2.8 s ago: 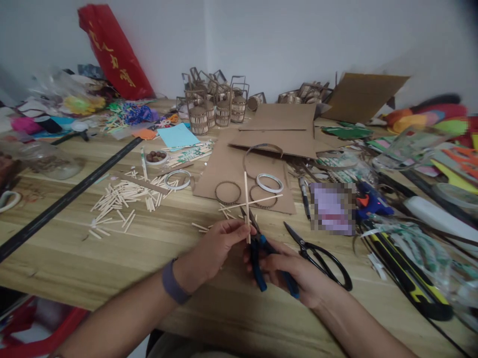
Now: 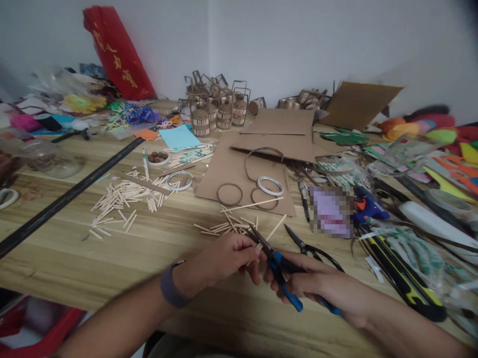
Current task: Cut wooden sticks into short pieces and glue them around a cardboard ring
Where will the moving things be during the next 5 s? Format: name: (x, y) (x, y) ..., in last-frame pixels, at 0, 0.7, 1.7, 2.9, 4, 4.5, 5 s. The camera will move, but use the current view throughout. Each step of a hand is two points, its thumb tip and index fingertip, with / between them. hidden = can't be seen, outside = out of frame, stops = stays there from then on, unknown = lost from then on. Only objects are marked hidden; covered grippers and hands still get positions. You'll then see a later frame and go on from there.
blue-handled pliers: (274, 259) (274, 261) (266, 236) (270, 249) (271, 244) (296, 269) (281, 262)
thin wooden stick: (270, 236) (269, 237) (271, 232) hidden (254, 228) (259, 238) (263, 246)
left hand: (267, 250)/(266, 269) (267, 251)/(263, 269) (250, 240)/(251, 249) (255, 245)/(253, 251) (262, 235)/(263, 246) (266, 246)/(261, 261) (270, 256)/(268, 271)
right hand: (289, 290)/(264, 268) (279, 289)/(268, 275) (262, 238)/(264, 240) (269, 256)/(260, 232) (259, 250)/(260, 239) (298, 290)/(286, 283) (286, 287)/(270, 275)

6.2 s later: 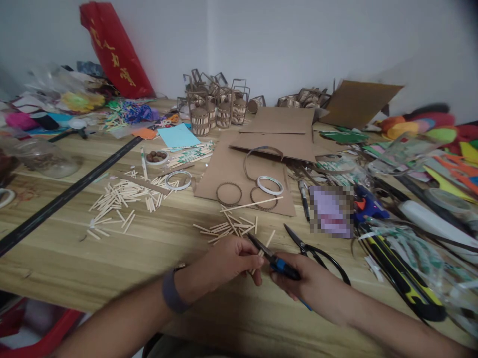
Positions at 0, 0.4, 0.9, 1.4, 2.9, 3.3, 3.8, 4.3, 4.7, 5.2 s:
blue-handled pliers: (277, 263) (277, 261) (275, 262) (273, 253) (268, 237) (263, 246) (265, 238) (265, 237) (269, 212) (259, 202)
thin wooden stick: (264, 250) (262, 245) (262, 247) (260, 236) (254, 237) hidden hidden hidden hidden hidden
thin wooden stick: (252, 204) (252, 204) (252, 204) (252, 204) (252, 204) (252, 204) (252, 204) (252, 204) (252, 204) (244, 212)
left hand: (267, 260)/(263, 275) (263, 253)/(262, 267) (264, 254)/(263, 267) (262, 238)/(258, 255) (251, 229)/(251, 244) (264, 240)/(262, 252) (265, 234)/(261, 243) (253, 226)/(256, 237) (240, 218)/(239, 225) (229, 209)/(231, 216)
right hand: (269, 278)/(265, 282) (270, 282)/(265, 278) (274, 283)/(267, 274) (263, 266)/(262, 266) (263, 244)/(259, 244) (260, 250)/(253, 244) (253, 253)/(253, 233) (252, 249)/(253, 231) (268, 220)/(263, 212) (272, 207)/(259, 201)

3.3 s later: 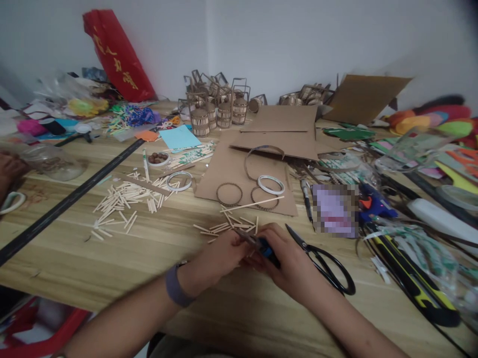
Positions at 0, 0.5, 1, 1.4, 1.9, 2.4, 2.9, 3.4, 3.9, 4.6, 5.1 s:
blue-handled pliers: (263, 247) (265, 238) (265, 238) (269, 212) (260, 202) (265, 214) (264, 229) (257, 233) (285, 252) (278, 260) (275, 259)
thin wooden stick: (253, 204) (253, 204) (253, 204) (253, 204) (243, 212) (253, 216) (239, 206) (246, 205) (250, 206) (266, 223) (270, 226)
left hand: (263, 240)/(262, 252) (264, 235)/(261, 243) (252, 226)/(255, 237) (239, 218)/(239, 225) (229, 209)/(231, 216) (247, 224)/(247, 241) (248, 220)/(246, 231) (255, 230)/(253, 238) (254, 227)/(254, 241) (265, 247)/(263, 266) (267, 253)/(264, 271)
right hand: (259, 250)/(252, 244) (252, 253)/(253, 233) (252, 250)/(253, 231) (268, 220)/(263, 212) (273, 206)/(259, 201) (275, 210)/(264, 212) (252, 233)/(255, 224) (246, 242)/(249, 229) (273, 261)/(279, 267) (271, 279)/(266, 273) (267, 279)/(264, 276)

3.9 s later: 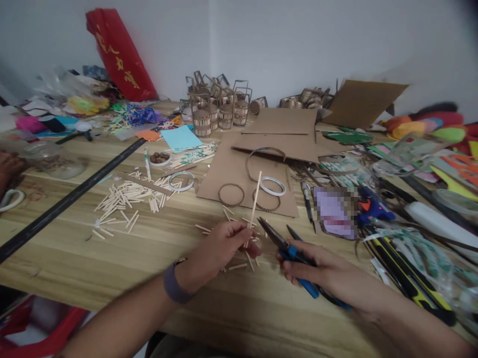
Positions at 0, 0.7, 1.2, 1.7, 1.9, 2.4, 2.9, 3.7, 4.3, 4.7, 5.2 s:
blue-handled pliers: (288, 253) (281, 260) (279, 260) (279, 261) (279, 261) (278, 259) (276, 259) (304, 256) (296, 256) (264, 228) (261, 233)
thin wooden stick: (254, 207) (271, 223) (275, 227) (277, 228) (278, 229) (275, 228) (273, 231) (245, 201) (268, 210) (282, 216) (282, 226)
left hand: (258, 228)/(258, 242) (269, 248)/(266, 266) (271, 253)/(267, 272) (270, 255)/(267, 274) (271, 257)/(265, 277) (271, 248)/(266, 266) (268, 249)/(266, 266) (245, 217)/(247, 227) unknown
right hand: (277, 261)/(282, 267) (275, 279)/(270, 273) (272, 280)/(268, 277) (274, 280)/(269, 277) (270, 274)/(265, 278) (270, 278)/(265, 275) (272, 281)/(268, 272) (330, 275)/(289, 238) (294, 260)/(265, 236) (263, 233)/(260, 225) (266, 239)/(261, 237)

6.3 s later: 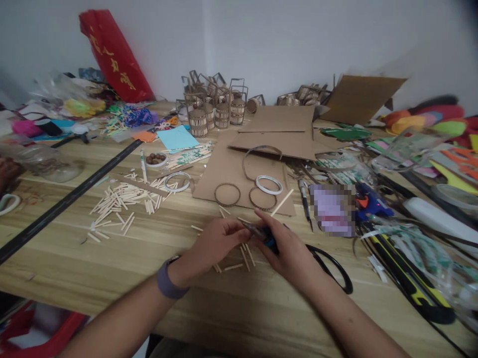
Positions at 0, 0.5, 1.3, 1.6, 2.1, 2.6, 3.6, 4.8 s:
blue-handled pliers: (264, 236) (254, 242) (285, 252) (277, 252) (268, 248) (267, 249) (266, 249) (266, 230)
thin wooden stick: (272, 214) (253, 207) (251, 209) (258, 217) (260, 223) (260, 225) (259, 225) (271, 227)
left hand: (252, 232)/(257, 237) (244, 239)/(253, 240) (251, 227)/(253, 241) (255, 237)/(258, 254) (259, 245)/(258, 259) (259, 245)/(255, 264) (260, 240)/(256, 256) (246, 237)/(245, 244)
right hand: (258, 239)/(251, 210) (246, 247)/(240, 215) (274, 265)/(277, 269) (267, 271)/(265, 267) (257, 266)/(256, 267) (261, 263)/(256, 267) (254, 265)/(256, 269) (261, 233)/(263, 233)

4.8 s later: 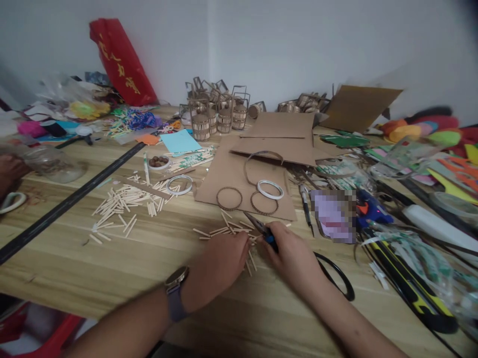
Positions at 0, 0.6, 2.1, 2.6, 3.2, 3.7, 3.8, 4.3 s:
blue-handled pliers: (267, 235) (277, 238) (254, 246) (259, 247) (276, 243) (270, 249) stops
thin wooden stick: (272, 232) (263, 240) (252, 221) (251, 222) (244, 217) (259, 231) stops
short wooden stick piece: hidden hidden hidden (250, 246) (272, 276) stops
left hand: (248, 241)/(246, 248) (254, 246)/(245, 260) (252, 244)/(257, 241) (260, 233)/(258, 243) (247, 224)/(251, 236) (260, 242)/(264, 262) (260, 241)/(263, 263) (255, 242)/(258, 266)
right hand: (263, 237)/(264, 238) (265, 240)/(266, 240) (249, 250)/(245, 225) (247, 258)/(250, 253) (284, 271)/(271, 259) (284, 278)/(267, 269) stops

